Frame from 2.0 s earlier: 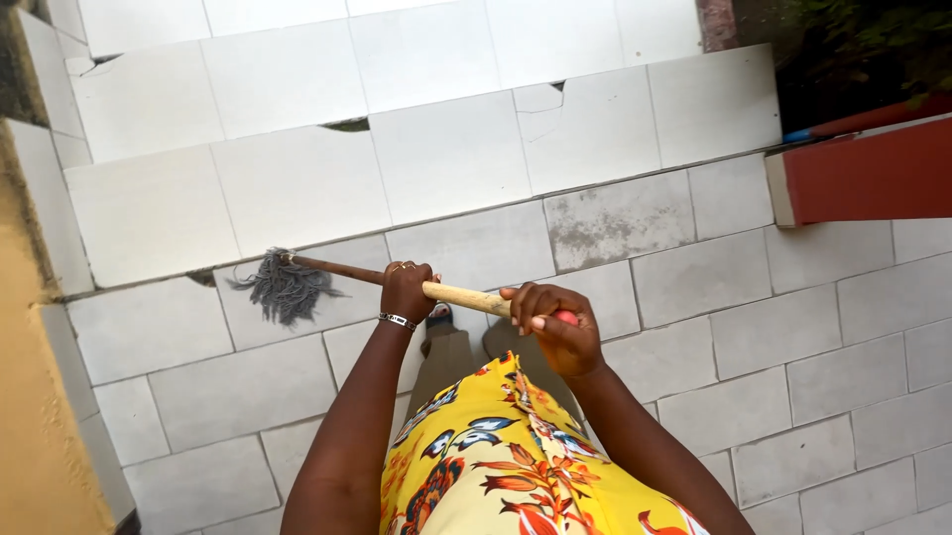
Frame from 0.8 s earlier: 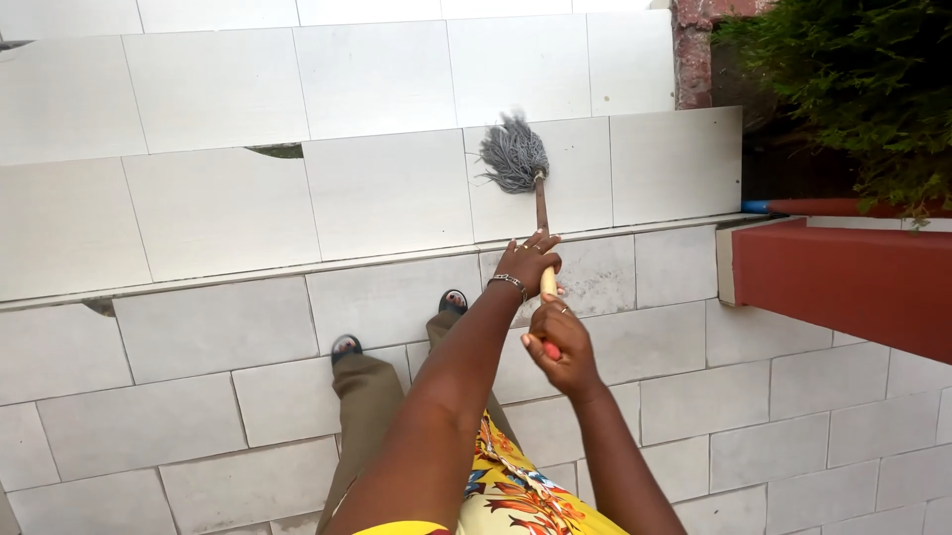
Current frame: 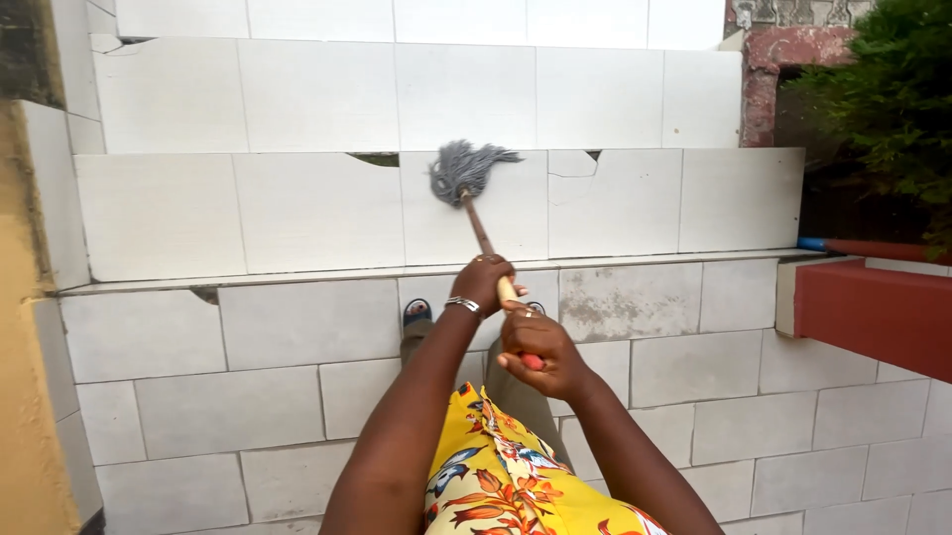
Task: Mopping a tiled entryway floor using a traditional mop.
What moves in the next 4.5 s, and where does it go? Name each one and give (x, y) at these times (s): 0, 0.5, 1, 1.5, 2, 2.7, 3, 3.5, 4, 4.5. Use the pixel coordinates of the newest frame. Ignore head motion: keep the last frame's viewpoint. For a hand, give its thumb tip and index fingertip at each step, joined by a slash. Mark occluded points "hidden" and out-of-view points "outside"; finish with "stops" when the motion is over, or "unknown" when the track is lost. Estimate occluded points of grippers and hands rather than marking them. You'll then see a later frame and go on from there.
grey string mop with wooden handle: (486, 247) (262, 289) (298, 300) (556, 302) (741, 318) (682, 434) (535, 460) (393, 517) (598, 506) outside
left hand: (526, 291)/(508, 282) (337, 295)/(320, 303) (370, 319)/(352, 310) (541, 299)/(547, 304) (660, 369)/(652, 329) (566, 372)/(555, 337) (512, 410)/(496, 359) (412, 425)/(384, 424) (568, 458)/(554, 433) outside/(693, 525)
right hand: (501, 358)/(519, 358) (300, 369)/(322, 358) (346, 392)/(370, 384) (572, 411)/(590, 414) (684, 330)/(694, 337) (635, 480)/(648, 479) outside outside outside outside

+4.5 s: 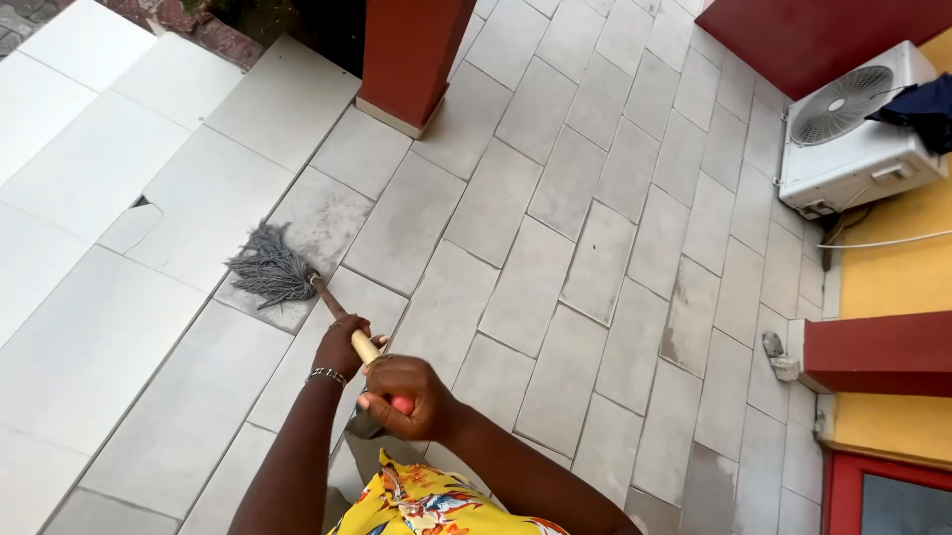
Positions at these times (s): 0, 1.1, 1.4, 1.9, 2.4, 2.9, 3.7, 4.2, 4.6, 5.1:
grey string mop with wooden handle: (339, 312) outside outside outside (487, 489) outside outside outside outside outside
left hand: (374, 340)/(364, 331) outside outside (432, 484)/(412, 494) (519, 440)/(503, 442) outside outside outside (610, 516)/(596, 521) outside
right hand: (364, 402)/(378, 404) outside outside outside outside outside outside outside outside outside

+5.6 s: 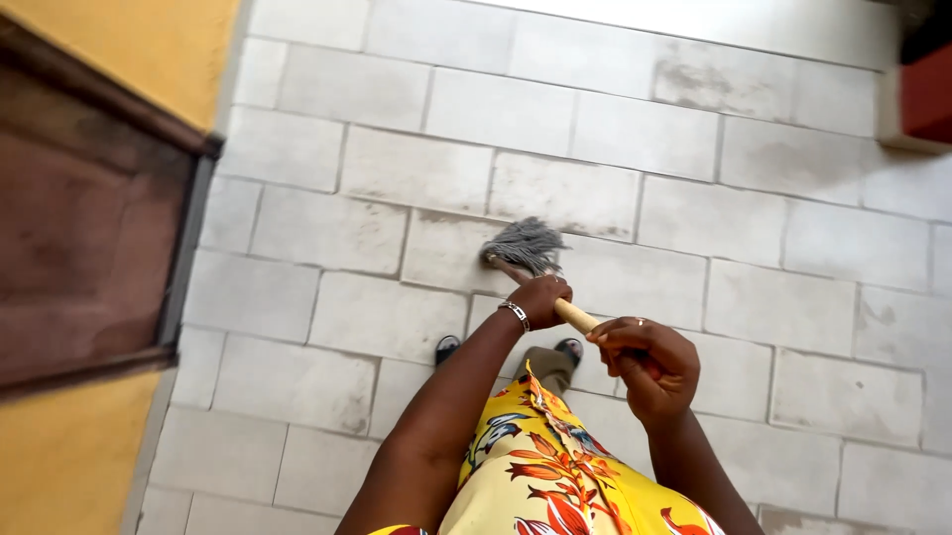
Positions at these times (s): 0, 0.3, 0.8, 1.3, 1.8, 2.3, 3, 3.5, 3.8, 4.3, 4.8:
grey string mop with wooden handle: (524, 279) (372, 288) (341, 311) (554, 380) (732, 465) (668, 496) (348, 529) (376, 528) outside outside outside
left hand: (569, 315)/(564, 306) (445, 299)/(430, 299) (414, 326)/(396, 320) (594, 406)/(574, 395) (716, 496)/(707, 474) (652, 508)/(643, 491) (429, 492)/(407, 492) (438, 495)/(421, 486) (535, 519)/(517, 499) outside outside
right hand: (619, 348)/(609, 339) (448, 362)/(434, 364) (403, 400)/(385, 401) (645, 530)/(635, 524) outside outside outside outside outside outside outside

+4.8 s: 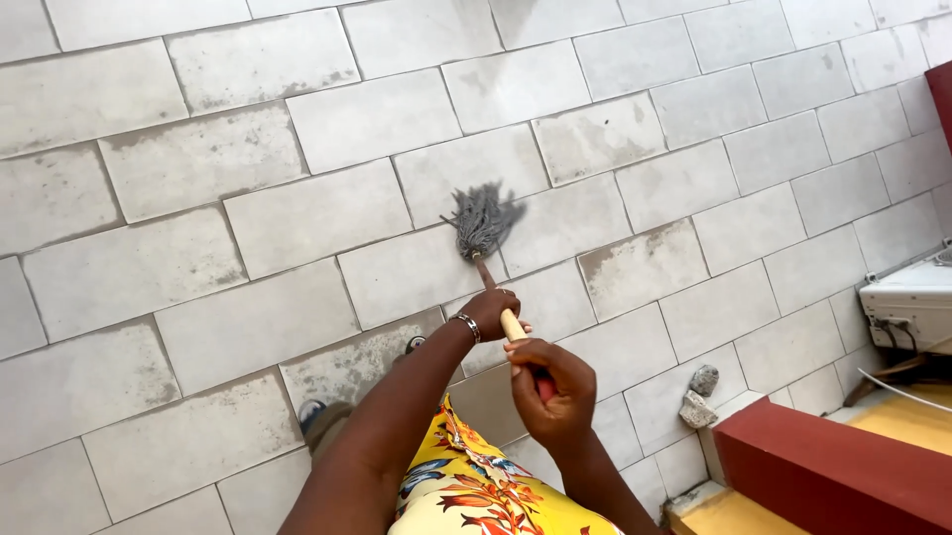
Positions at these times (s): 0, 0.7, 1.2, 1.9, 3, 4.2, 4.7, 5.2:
grey string mop with wooden handle: (489, 284) (216, 428) outside (285, 470) (629, 431) outside outside outside
left hand: (528, 330)/(506, 321) (332, 392)/(318, 399) (162, 495)/(138, 507) (365, 435)/(345, 436) (589, 432)/(586, 428) (254, 530)/(249, 532) outside (344, 514)/(321, 510)
right hand: (517, 364)/(512, 357) outside outside outside outside outside outside outside

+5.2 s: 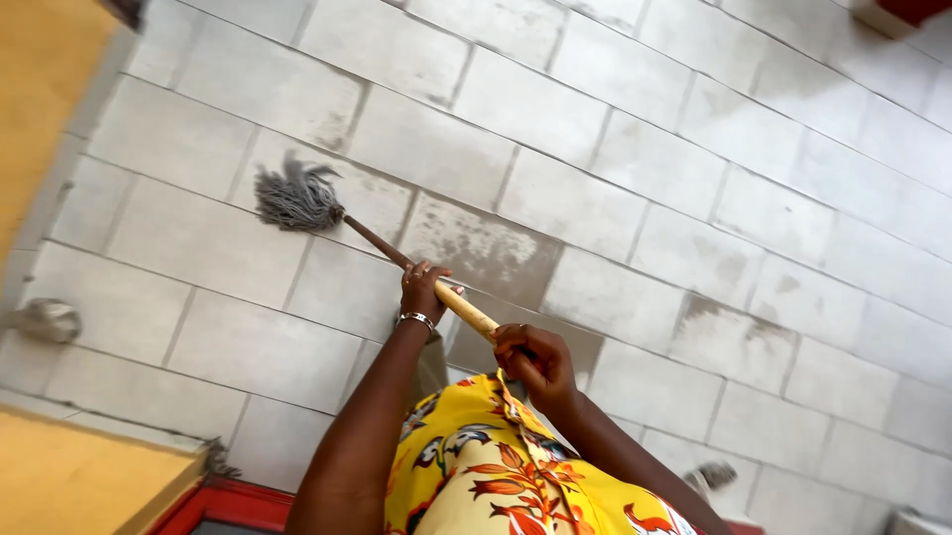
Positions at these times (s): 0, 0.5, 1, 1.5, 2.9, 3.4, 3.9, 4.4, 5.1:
grey string mop with wooden handle: (402, 262) (630, 358) (693, 406) (555, 369) (520, 368) (522, 410) outside outside (729, 433)
left hand: (462, 290)/(448, 274) (653, 391)/(641, 374) (693, 445)/(680, 433) (602, 390)/(593, 380) (542, 352)/(534, 352) (545, 376)/(544, 372) (479, 503)/(475, 501) (535, 493)/(527, 503) (717, 402)/(707, 401)
right hand: (516, 356)/(502, 353) (788, 496)/(779, 489) outside/(813, 534) (734, 498)/(716, 497) (663, 473)/(657, 474) (709, 468)/(697, 476) outside outside outside

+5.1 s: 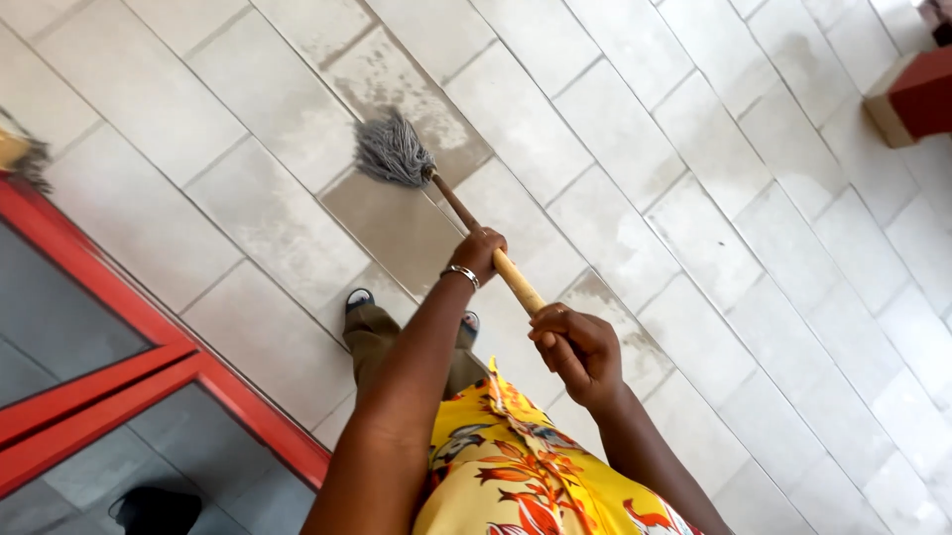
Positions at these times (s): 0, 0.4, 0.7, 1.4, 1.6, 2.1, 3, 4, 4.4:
grey string mop with wooden handle: (473, 224) (427, 237) (326, 258) (277, 324) (355, 329) (575, 358) (479, 425) (733, 438) (770, 444)
left hand: (509, 260)/(498, 252) (481, 269)/(464, 262) (405, 273)/(387, 276) (352, 331)/(336, 332) (408, 336)/(397, 331) (586, 370)/(568, 364) (492, 401)/(482, 401) (678, 467)/(669, 452) (704, 465)/(696, 450)
right hand: (545, 330)/(536, 336) (495, 343)/(486, 352) (378, 366)/(380, 374) (339, 431)/(354, 431) (428, 459)/(438, 460) (693, 520)/(672, 532) (613, 465)/(601, 485) outside outside

